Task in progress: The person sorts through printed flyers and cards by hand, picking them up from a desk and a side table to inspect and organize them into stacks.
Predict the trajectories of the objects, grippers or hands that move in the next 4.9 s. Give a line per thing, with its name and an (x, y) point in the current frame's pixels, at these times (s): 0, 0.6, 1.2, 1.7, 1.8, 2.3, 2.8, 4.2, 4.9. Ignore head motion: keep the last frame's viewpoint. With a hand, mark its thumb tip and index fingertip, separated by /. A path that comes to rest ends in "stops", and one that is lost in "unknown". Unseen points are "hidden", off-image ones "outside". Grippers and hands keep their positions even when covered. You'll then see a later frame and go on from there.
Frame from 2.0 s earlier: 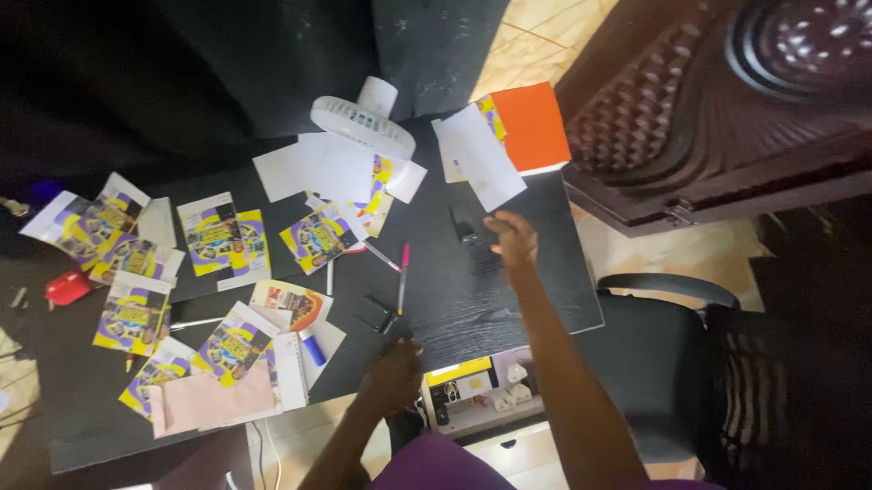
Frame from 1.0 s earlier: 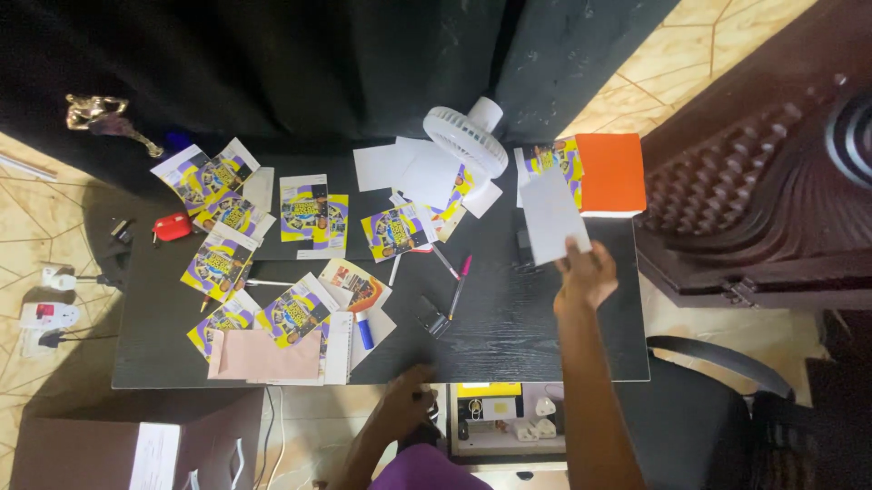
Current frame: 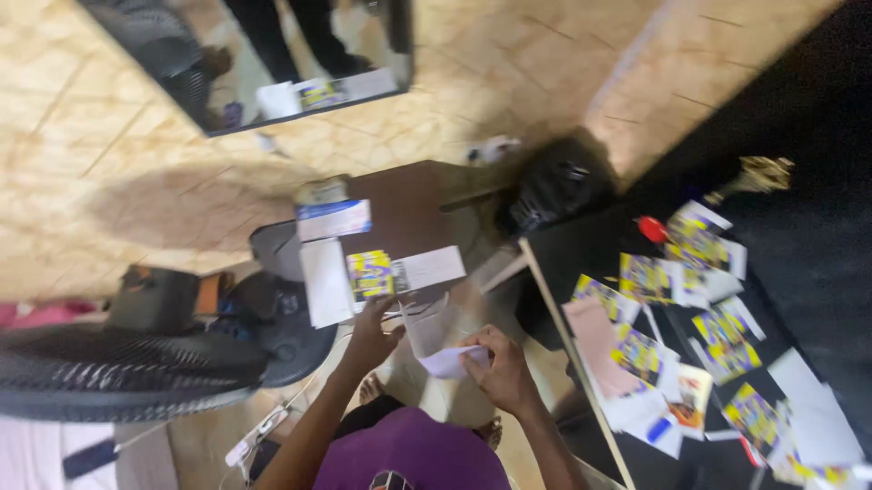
white envelope: (439, 347) (358, 325) (330, 273) (328, 279) stops
left hand: (402, 328)/(395, 296) (296, 348)/(293, 345) (311, 286)/(314, 289) (319, 312)/(310, 314) (320, 320)/(311, 322) (323, 334)/(317, 333) (331, 351)/(335, 347) outside/(675, 487) outside/(680, 485)
right hand: (462, 355)/(463, 345) (347, 302)/(351, 289) (335, 289)/(337, 296) (336, 297)/(340, 300) (335, 297)/(336, 300) (336, 314)/(338, 315) (389, 345)/(389, 349) outside outside

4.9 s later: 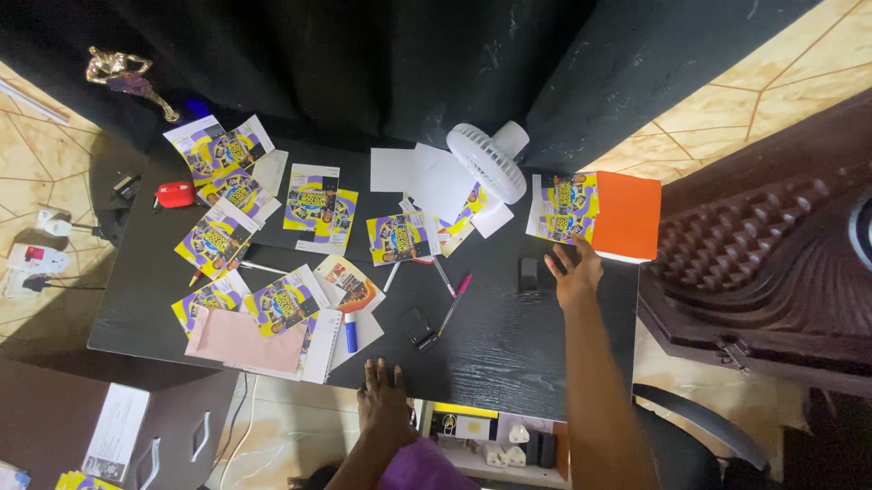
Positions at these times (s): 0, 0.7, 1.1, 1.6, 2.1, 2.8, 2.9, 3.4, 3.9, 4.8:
yellow and purple flyer: (561, 227) (513, 293) (293, 410) outside outside outside outside outside outside outside
left hand: (410, 415)/(393, 365) (397, 421)/(387, 373) (248, 469)/(260, 444) outside outside outside outside outside outside outside
right hand: (576, 239)/(576, 237) (540, 308)/(550, 292) (287, 406)/(293, 390) outside outside outside outside outside outside outside

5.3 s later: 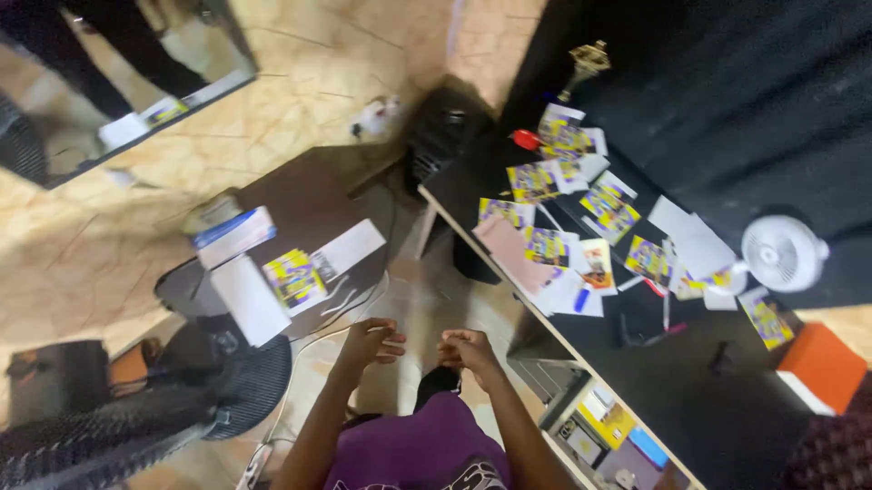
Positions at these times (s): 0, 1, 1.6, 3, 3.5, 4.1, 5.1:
yellow and purple flyer: (552, 248) (548, 245) (547, 250) (316, 293) (296, 266) (293, 274) (295, 280)
left hand: (390, 327)/(395, 326) (492, 299)/(488, 296) (489, 294)/(487, 292) (288, 343)/(293, 340) (265, 309)/(270, 309) (274, 324)/(279, 325) (300, 333)/(307, 329)
right hand: (445, 339)/(443, 338) (560, 247)/(602, 244) (550, 263)/(547, 261) (330, 300)/(334, 298) (303, 270)/(305, 265) (305, 272)/(308, 270) (348, 300)/(349, 299)

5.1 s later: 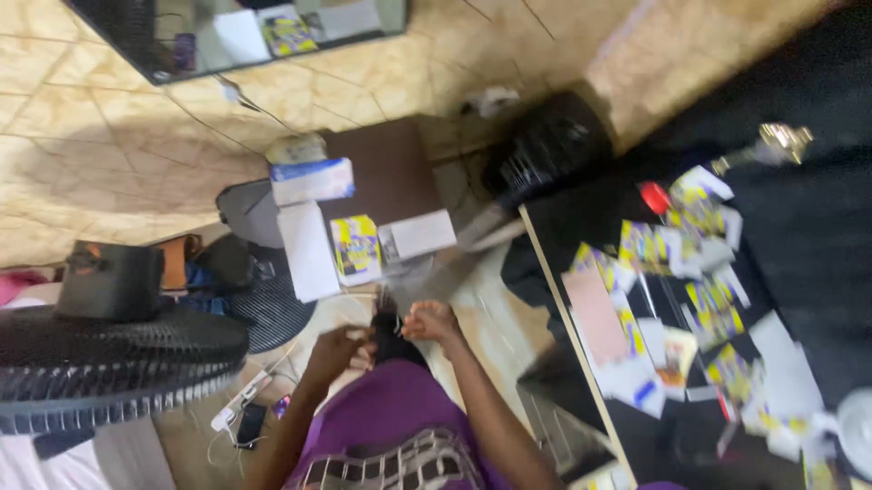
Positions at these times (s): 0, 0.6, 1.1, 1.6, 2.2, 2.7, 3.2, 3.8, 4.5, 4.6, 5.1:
yellow and purple flyer: (733, 374) (733, 374) (733, 374) (733, 374) (733, 374) (735, 379) (751, 380) (615, 318) (432, 314) (421, 307) (374, 286)
left hand: (364, 337)/(370, 332) (517, 353)/(520, 338) (591, 369)/(586, 357) (627, 349)/(620, 346) (657, 350)/(650, 348) (651, 356)/(639, 353) (656, 365)/(642, 358) (628, 347)/(618, 337) (438, 342)/(435, 328) (411, 348)/(400, 330) (331, 368)/(330, 355)
right hand: (415, 310)/(415, 307) (546, 360)/(538, 353) (601, 372)/(592, 365) (629, 341)/(636, 336) (733, 374)/(746, 373) (748, 397)/(779, 379) (786, 386)/(786, 384) (672, 325)/(664, 324) (469, 354)/(465, 346) (449, 347)/(447, 340) (396, 311)/(398, 307)

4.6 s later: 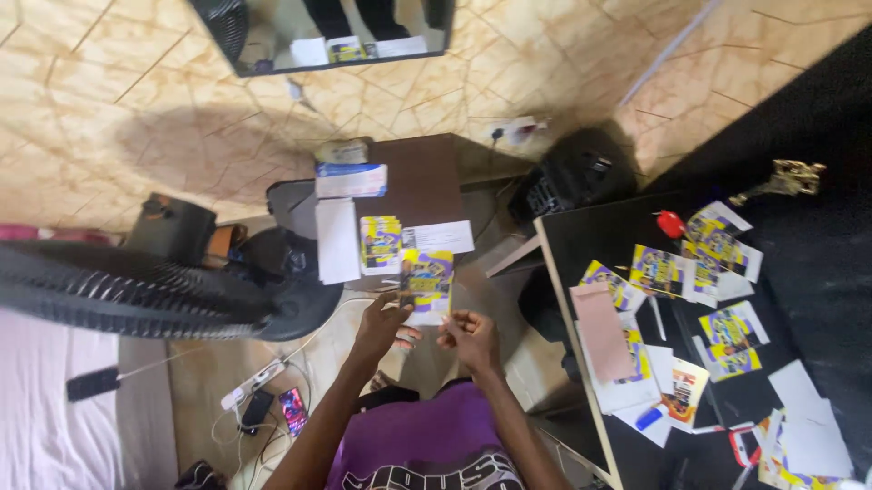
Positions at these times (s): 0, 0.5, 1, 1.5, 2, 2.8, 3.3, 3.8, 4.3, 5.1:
yellow and purple flyer: (426, 286) (388, 269) (379, 234) (380, 245) stops
yellow and purple flyer: (730, 361) (730, 361) (730, 361) (730, 361) (730, 361) (730, 361) (730, 361) (730, 361) (734, 353) (582, 316)
left hand: (408, 307)/(402, 294) (335, 318)/(336, 312) (322, 246)/(314, 236) (327, 257)/(321, 248) (316, 283)/(314, 277) (388, 320)/(394, 314) (549, 335)/(547, 330) (641, 375)/(636, 369) (649, 365)/(640, 361) (590, 320)/(589, 316)
right hand: (445, 320)/(445, 317) (404, 288)/(406, 287) (390, 245)/(390, 248) (391, 251)/(393, 253) (378, 270)/(388, 273) (431, 334)/(427, 333) (585, 369)/(575, 364) (719, 364)/(746, 358) (741, 365)/(744, 360) (627, 359)/(644, 335)

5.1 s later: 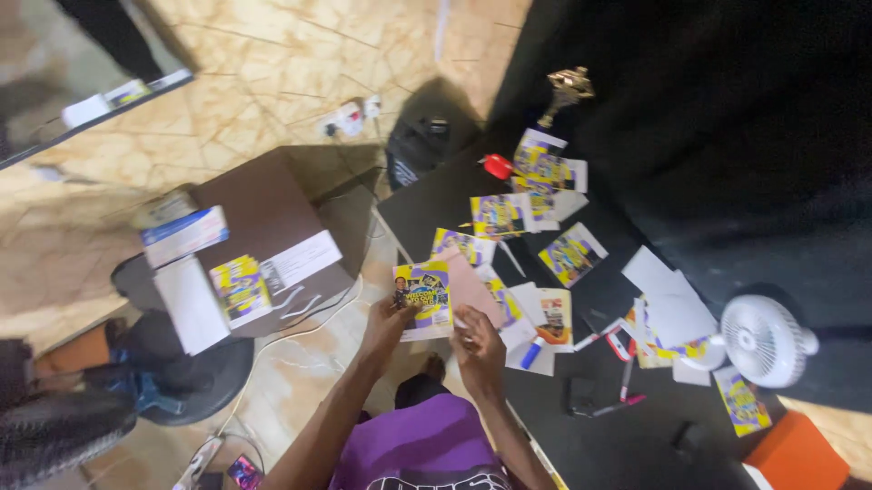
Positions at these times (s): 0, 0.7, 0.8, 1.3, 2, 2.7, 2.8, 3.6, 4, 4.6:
yellow and purple flyer: (422, 299) (247, 332) (240, 332) (226, 281) (239, 292) stops
left hand: (419, 305)/(423, 299) (169, 390)/(181, 372) (155, 399)/(166, 382) (143, 364)/(157, 358) (148, 341)/(159, 341) (194, 428)/(195, 422) (206, 437)/(208, 432) (223, 348)/(249, 330) (379, 305)/(392, 297) (480, 293)/(481, 290)
right hand: (452, 334)/(463, 303) (251, 355)/(260, 352) (243, 354)/(253, 349) (233, 287)/(238, 285) (249, 297)/(254, 296) (253, 323)/(262, 320) (265, 340)/(270, 337) (303, 337)/(302, 332) (461, 320)/(460, 315) (537, 294)/(555, 266)

